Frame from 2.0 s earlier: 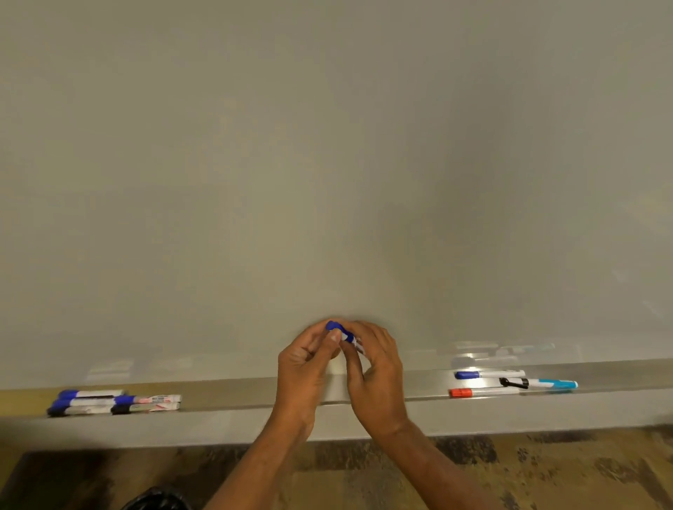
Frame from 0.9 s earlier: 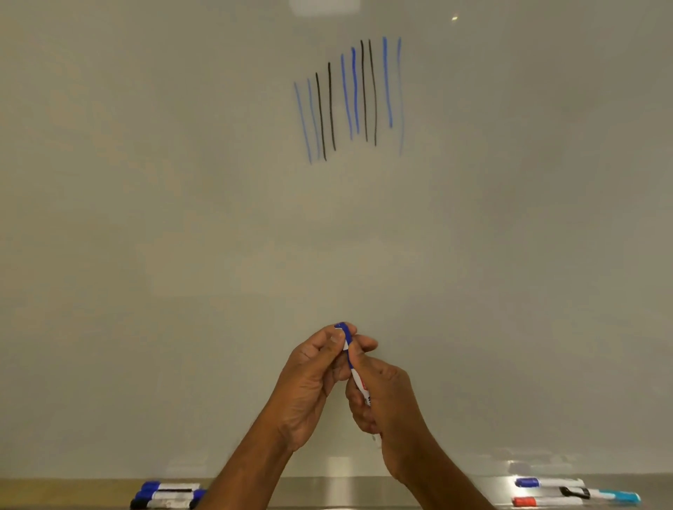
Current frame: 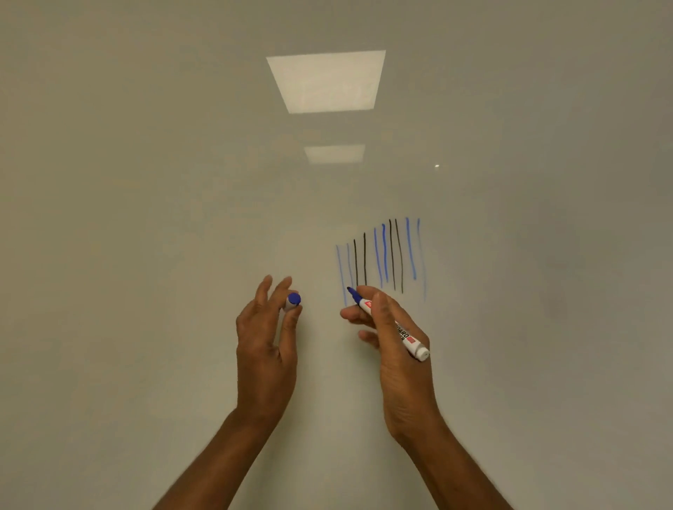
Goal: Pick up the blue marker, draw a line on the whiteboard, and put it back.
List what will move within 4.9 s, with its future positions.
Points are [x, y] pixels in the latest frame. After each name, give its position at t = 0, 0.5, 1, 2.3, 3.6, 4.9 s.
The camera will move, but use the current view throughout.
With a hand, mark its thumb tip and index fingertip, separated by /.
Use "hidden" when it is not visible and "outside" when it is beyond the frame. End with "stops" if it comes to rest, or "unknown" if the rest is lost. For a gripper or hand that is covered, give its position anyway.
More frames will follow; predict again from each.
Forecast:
blue marker with red label: [390, 325] [358, 293] [359, 322] [358, 362] [331, 435] outside
blue and white marker cap: [292, 301] [310, 287] [310, 286] [309, 286] [286, 386] outside
left hand: [294, 309]/[289, 282] [306, 289]/[304, 273] [305, 291]/[300, 269] [305, 293]/[300, 272] [283, 386]/[296, 363] outside
right hand: [380, 297]/[358, 294] [337, 273]/[345, 261] [347, 308]/[354, 290] [336, 344]/[340, 326] [326, 457]/[319, 415] outside

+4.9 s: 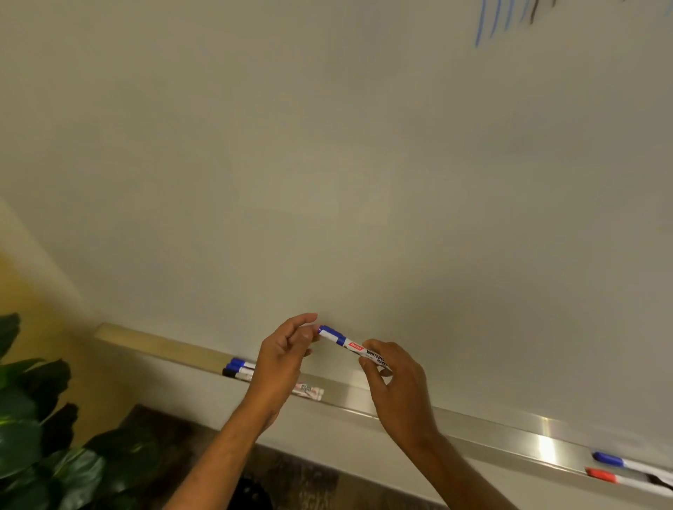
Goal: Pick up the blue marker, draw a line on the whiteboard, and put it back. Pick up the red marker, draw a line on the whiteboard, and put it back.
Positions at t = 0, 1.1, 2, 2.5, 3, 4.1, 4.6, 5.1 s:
blue marker with red label: [356, 349] [308, 385] [303, 382] [294, 380] stops
blue and white marker cap: [329, 334] [292, 379] [285, 375] stops
left hand: [308, 330]/[316, 316] [268, 391]/[259, 365] [287, 388]/[279, 368] [336, 400]/[320, 370] [426, 429]/[399, 385] [591, 481]/[561, 431] [591, 494]/[559, 448] [588, 488]/[557, 445]
right hand: [363, 357]/[361, 345] [300, 416]/[306, 385] [304, 386]/[313, 381] [354, 398]/[358, 383] [434, 432]/[454, 400] [610, 494]/[618, 474] [605, 506]/[602, 474] [604, 482]/[602, 465]

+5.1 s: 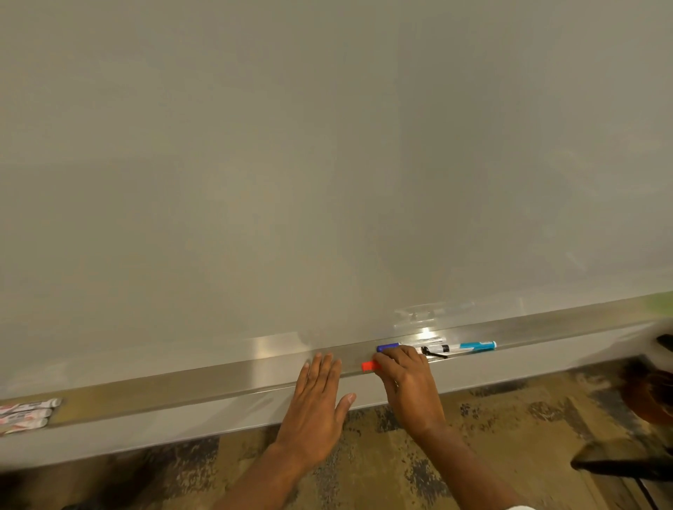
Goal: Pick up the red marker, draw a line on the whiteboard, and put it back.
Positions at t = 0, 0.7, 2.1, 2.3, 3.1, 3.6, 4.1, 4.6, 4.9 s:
red marker: [391, 362] [290, 318] hidden hidden hidden hidden hidden hidden hidden
red marker cap: [369, 366] [276, 304] hidden hidden hidden hidden hidden hidden hidden
left hand: [351, 393]/[335, 355] [272, 312]/[289, 294] unknown
right hand: [376, 374]/[374, 358] [274, 327]/[272, 296] unknown

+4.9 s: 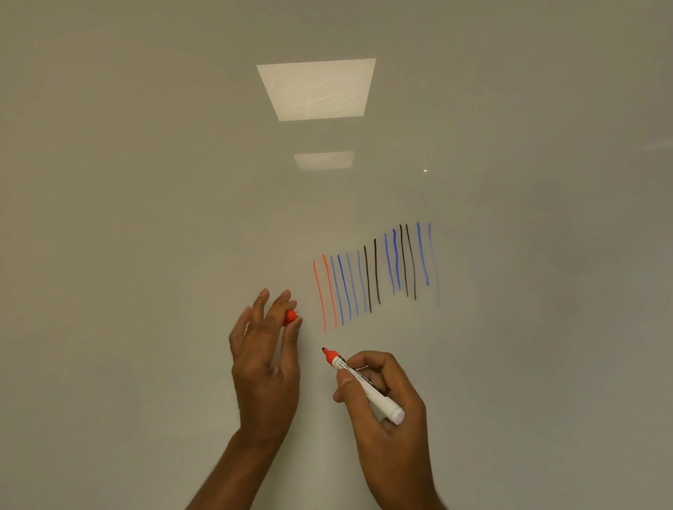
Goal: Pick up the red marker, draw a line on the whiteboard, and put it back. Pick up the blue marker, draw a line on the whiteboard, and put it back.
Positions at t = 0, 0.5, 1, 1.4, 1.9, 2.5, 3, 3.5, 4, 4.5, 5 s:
red marker: [364, 387] [358, 423] [357, 437] [340, 465] outside outside outside outside outside stops
red marker cap: [290, 317] [290, 366] [316, 398] [301, 433] outside outside outside outside stops
left hand: [296, 322]/[287, 298] [283, 364]/[290, 341] [305, 394]/[316, 372] [292, 428]/[303, 404] outside outside outside outside outside outside outside
right hand: [338, 377]/[346, 373] [353, 417]/[338, 398] [360, 433]/[343, 419] [340, 463]/[329, 454] outside outside outside outside outside outside outside

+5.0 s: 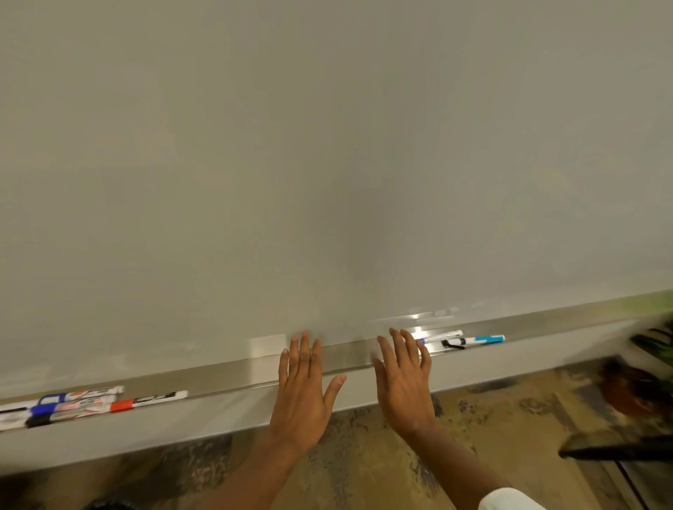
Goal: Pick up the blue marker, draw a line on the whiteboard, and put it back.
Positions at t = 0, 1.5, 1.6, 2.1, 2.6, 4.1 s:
blue marker with white barrel: [437, 338] [394, 332] [386, 326] [328, 272] [242, 237] outside
solid blue marker cap: [420, 342] [384, 331] [378, 322] [322, 254] [174, 160] hidden
left hand: [342, 375]/[316, 336] [385, 347]/[375, 321] [378, 338]/[370, 310] [308, 257]/[323, 239] [133, 137]/[211, 147] unknown
right hand: [379, 359]/[380, 340] [396, 341]/[392, 323] [391, 330]/[385, 316] [330, 270]/[327, 241] [154, 174]/[145, 235] unknown

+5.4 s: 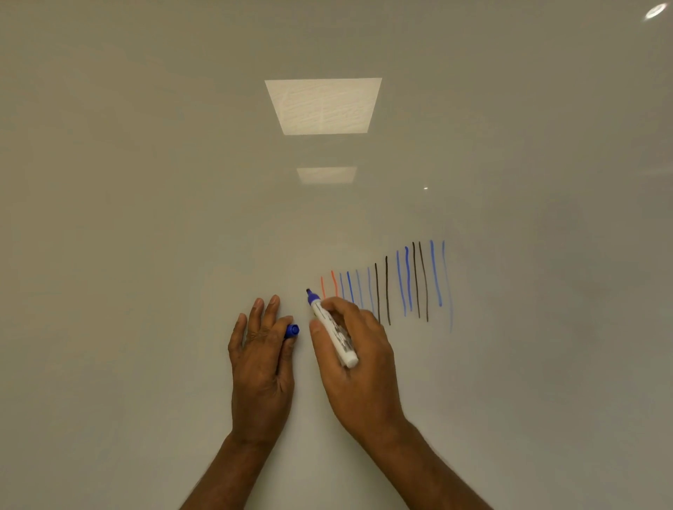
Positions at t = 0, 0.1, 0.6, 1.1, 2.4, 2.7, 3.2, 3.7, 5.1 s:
blue marker with white barrel: [333, 329] [328, 318] [346, 403] [360, 467] outside outside outside outside hidden
solid blue marker cap: [291, 330] [291, 331] [290, 331] [274, 383] outside outside outside outside hidden
left hand: [289, 335]/[285, 312] [289, 335]/[286, 312] [288, 338]/[283, 308] [275, 387]/[291, 372] outside/[322, 494] outside outside outside unknown
right hand: [315, 329]/[328, 297] [313, 318]/[326, 287] [332, 401]/[340, 371] [341, 462]/[334, 438] outside outside outside outside outside

